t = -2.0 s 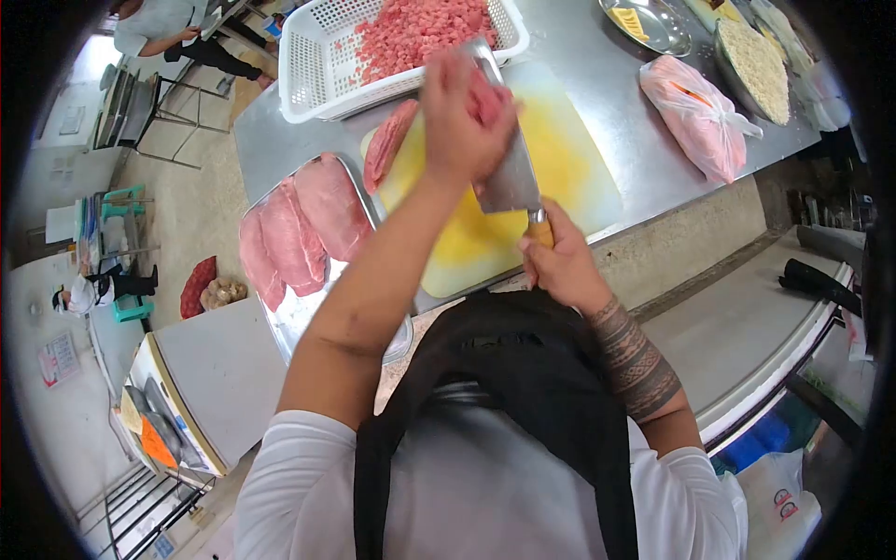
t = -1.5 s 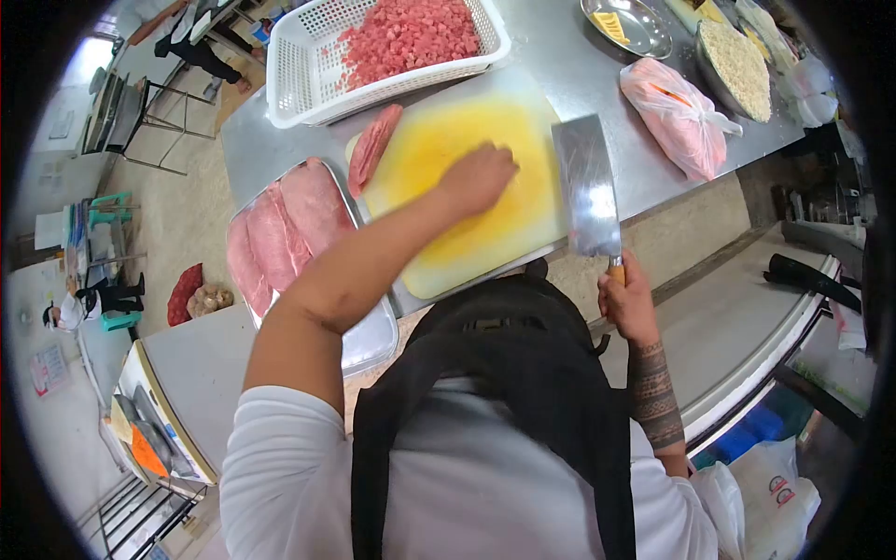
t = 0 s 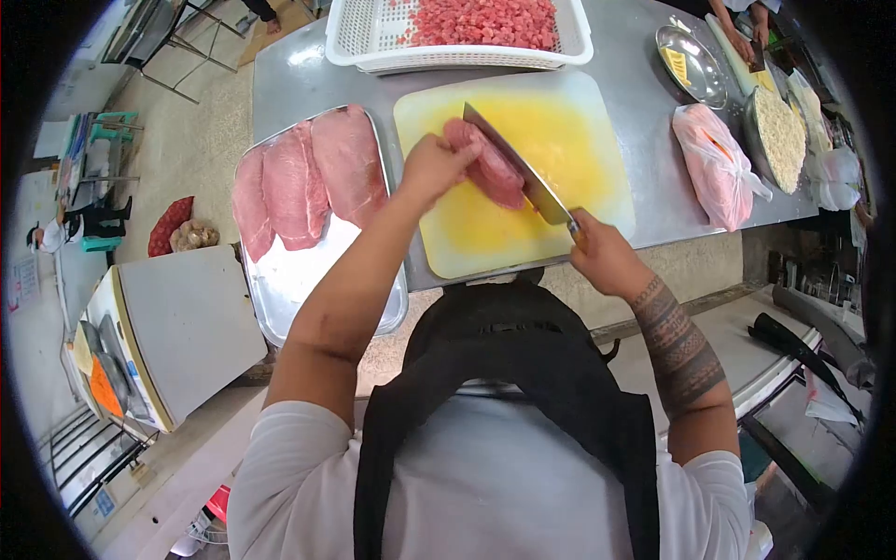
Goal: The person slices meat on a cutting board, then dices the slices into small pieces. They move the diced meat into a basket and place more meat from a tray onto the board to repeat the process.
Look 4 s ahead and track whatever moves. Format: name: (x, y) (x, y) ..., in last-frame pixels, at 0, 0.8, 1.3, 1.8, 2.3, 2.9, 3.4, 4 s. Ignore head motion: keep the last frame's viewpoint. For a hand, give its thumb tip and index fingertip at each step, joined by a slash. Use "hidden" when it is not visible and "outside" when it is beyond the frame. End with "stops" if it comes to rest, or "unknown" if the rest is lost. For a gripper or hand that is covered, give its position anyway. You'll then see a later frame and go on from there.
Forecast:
steel cleaver: (526, 174) (572, 195) (568, 197) (548, 187) (538, 192) (483, 152) (501, 167) (524, 180)
narrow piece of raw meat: (484, 164) (514, 209) (516, 208) (511, 197) (507, 197) (499, 185) (513, 189) (501, 192)
left hand: (481, 151)/(458, 151) (496, 198)/(519, 190) (505, 194)/(525, 175) (517, 200)/(498, 167) (513, 203)/(494, 168) (508, 205)/(492, 172) (506, 204)/(491, 172) (472, 218)/(471, 195)
right hand: (576, 248)/(571, 218) (609, 274)/(605, 248) (605, 273)/(606, 247) (604, 273)/(601, 241) (600, 276)/(600, 253) (533, 226)/(534, 211) (549, 237)/(551, 224) (569, 253)/(575, 239)

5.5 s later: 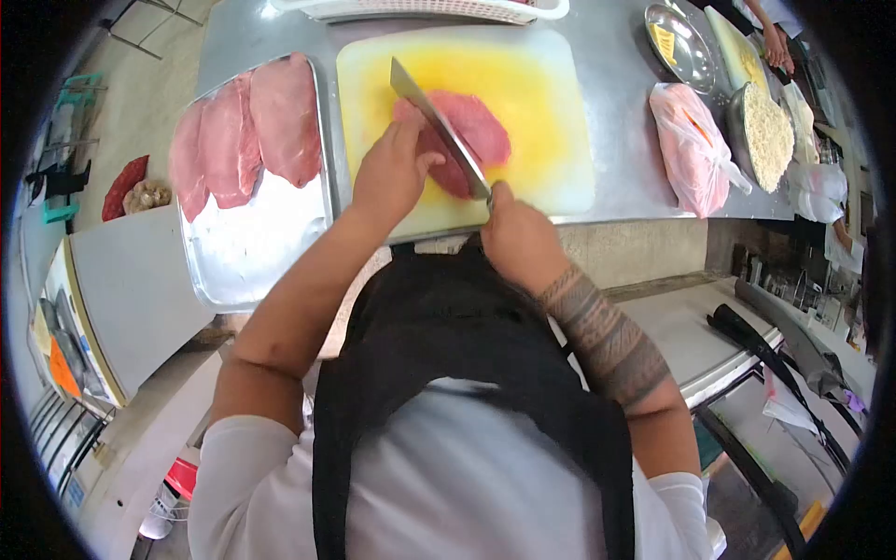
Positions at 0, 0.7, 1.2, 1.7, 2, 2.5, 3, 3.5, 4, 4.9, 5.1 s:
steel cleaver: (447, 136) (459, 154) (424, 129) (474, 151) (550, 136) (470, 169) (432, 140) (402, 118) (438, 146) (382, 160) (379, 141)
left hand: (438, 158)/(421, 126) (426, 157)/(416, 124) (417, 159)/(411, 129) (431, 162)/(438, 132) (427, 140)/(440, 122) (414, 150)/(405, 134) (415, 154)/(419, 141) (408, 159)/(410, 151) (401, 152)/(395, 139) (379, 182)/(376, 178) (386, 181)/(380, 174)
right hand: (497, 219)/(501, 203) (514, 250)/(520, 231) (477, 215)/(480, 197) (524, 232)/(535, 218) (562, 237)/(572, 229) (515, 256)/(530, 250) (476, 220)/(490, 214) (438, 188)/(454, 182) (481, 216)/(493, 207) (434, 225)/(449, 214) (433, 200)/(448, 190)

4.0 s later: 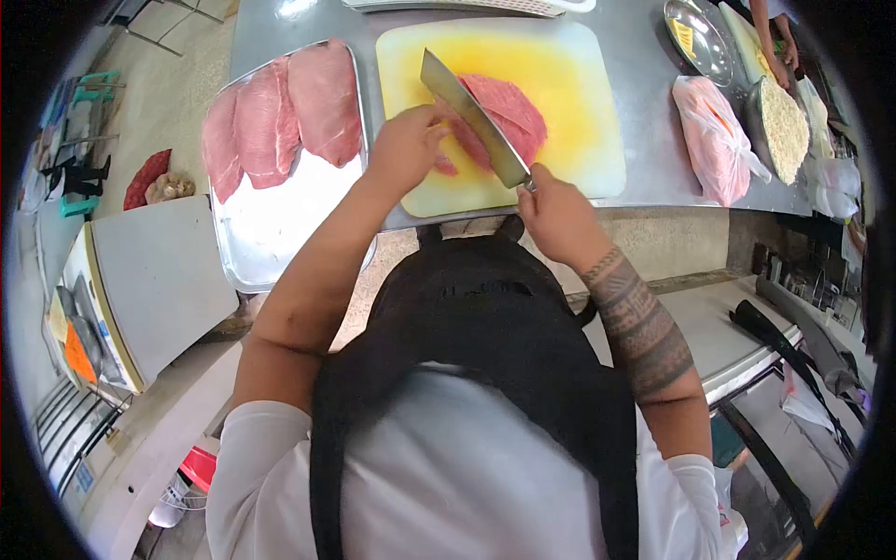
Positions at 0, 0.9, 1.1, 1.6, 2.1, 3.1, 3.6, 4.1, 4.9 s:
steel cleaver: (480, 126) (426, 138) (423, 120) (506, 104) (480, 144) (606, 162) (607, 158) (601, 154) (525, 97)
narrow piece of raw meat: (500, 120) (484, 124) (487, 120) (490, 123) (519, 128) (508, 128) (509, 136) (491, 126) (463, 100)
left hand: (445, 131)/(438, 119) (421, 161)/(418, 158) (428, 160)/(422, 154) (428, 167)/(428, 154) (490, 125)/(503, 115) (476, 157)/(507, 101) (469, 161)/(539, 114) (485, 161)/(478, 107) (487, 122)/(445, 69)
right hand: (522, 193)/(533, 186) (477, 201)/(491, 192) (476, 177)/(489, 169) (561, 194)/(572, 185) (512, 196)/(518, 194) (592, 224)/(605, 220) (587, 226)/(599, 225) (583, 225)/(596, 223) (563, 166)/(569, 158)

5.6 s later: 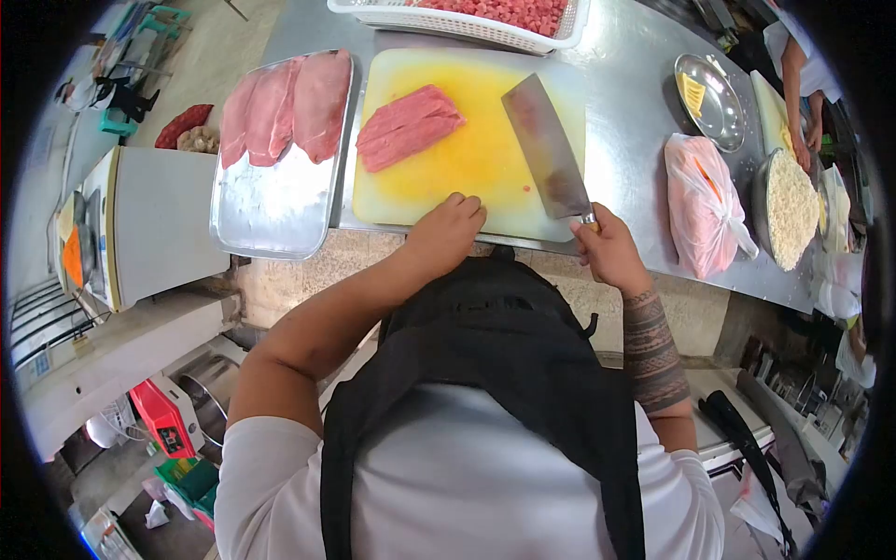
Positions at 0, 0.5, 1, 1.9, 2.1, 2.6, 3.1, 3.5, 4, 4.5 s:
steel cleaver: (549, 154) (566, 169) (561, 170) (494, 135) (466, 127) (449, 106) (448, 104) (486, 124) (468, 129) (445, 97)
narrow piece of raw meat: (409, 127) (409, 127) (409, 127) (424, 115) (414, 121) (411, 122) (426, 121) (419, 135) (412, 134) (411, 132)
left hand: (469, 232)/(482, 212) (526, 192)/(531, 187) outside (448, 114)/(434, 93) (448, 124)/(435, 95) (441, 115)/(434, 95) (443, 145)/(413, 94) (458, 150)/(425, 100) (445, 132)/(430, 105) (446, 135)/(427, 104)
right hand: (572, 221)/(575, 224) (582, 234)/(580, 232) (568, 248)/(579, 243) (523, 221)/(532, 200) (494, 200)/(500, 182) (470, 181)/(480, 169) (472, 174)/(481, 163) (511, 202)/(521, 192) (503, 212)/(509, 199) (476, 163)/(486, 147)

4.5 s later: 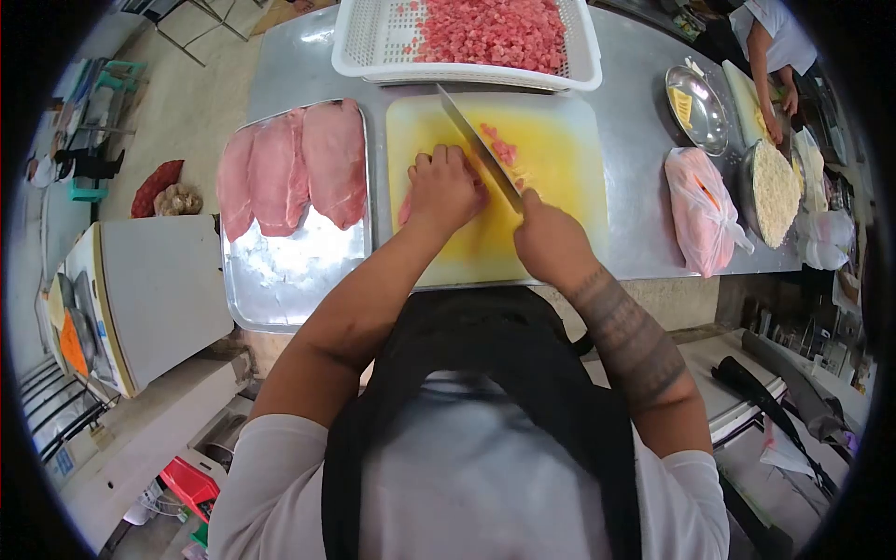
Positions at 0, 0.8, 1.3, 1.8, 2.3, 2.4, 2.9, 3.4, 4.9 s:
steel cleaver: (484, 155) (456, 148) (496, 185) (474, 168) (471, 167) (474, 184) (483, 172) (446, 162) (513, 180)
narrow piece of raw meat: (445, 189) (453, 186) (460, 194) (465, 195) (465, 195) (464, 196) (457, 197) (471, 181) (477, 187)
left hand: (479, 188)/(457, 158) (460, 177)/(452, 161) (456, 185)/(450, 167) (455, 186)/(445, 168) (463, 194)/(440, 168) (452, 185)/(441, 168) (440, 183)/(436, 171) (464, 207)/(436, 172) (472, 180)/(457, 156)
right hand: (526, 223)/(530, 204) (493, 220)/(498, 198) (542, 266)/(546, 252) (519, 247)/(521, 231) (519, 233)/(520, 215) (529, 259)/(530, 239) (518, 240)/(525, 225) (490, 222)/(492, 211) (543, 247)/(553, 236)

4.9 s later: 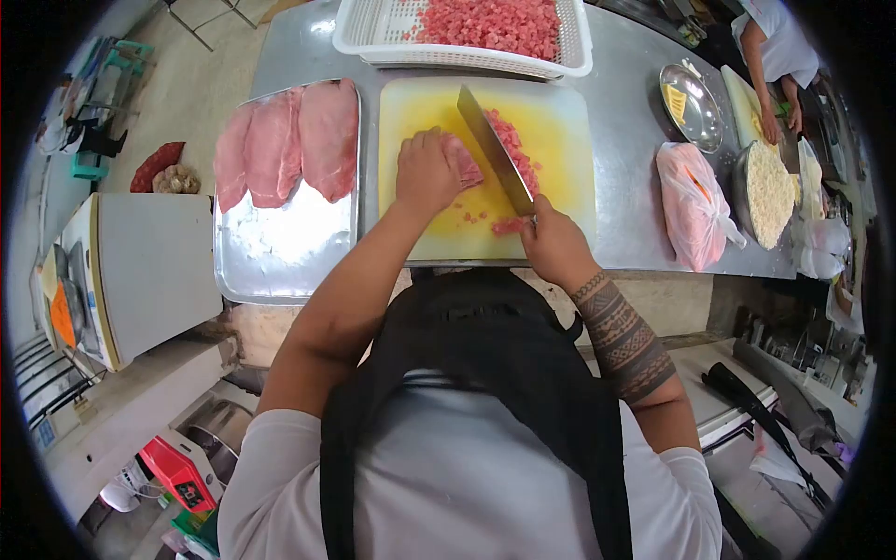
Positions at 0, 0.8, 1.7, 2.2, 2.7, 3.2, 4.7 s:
steel cleaver: (500, 157) (476, 158) (445, 129) (444, 134) (435, 135) (438, 147) (436, 170)
left hand: (459, 157)/(446, 134) (461, 165)/(441, 141) (433, 159)/(433, 143) (434, 156)/(432, 142) (427, 159)/(428, 148) (425, 161)/(426, 150) (420, 179)/(417, 165)
right hand: (527, 224)/(538, 214) (520, 237)/(528, 220) (479, 189)/(490, 179) (478, 196)/(488, 184) (470, 202)/(477, 187) (478, 219)/(485, 206) (479, 239)/(490, 223)

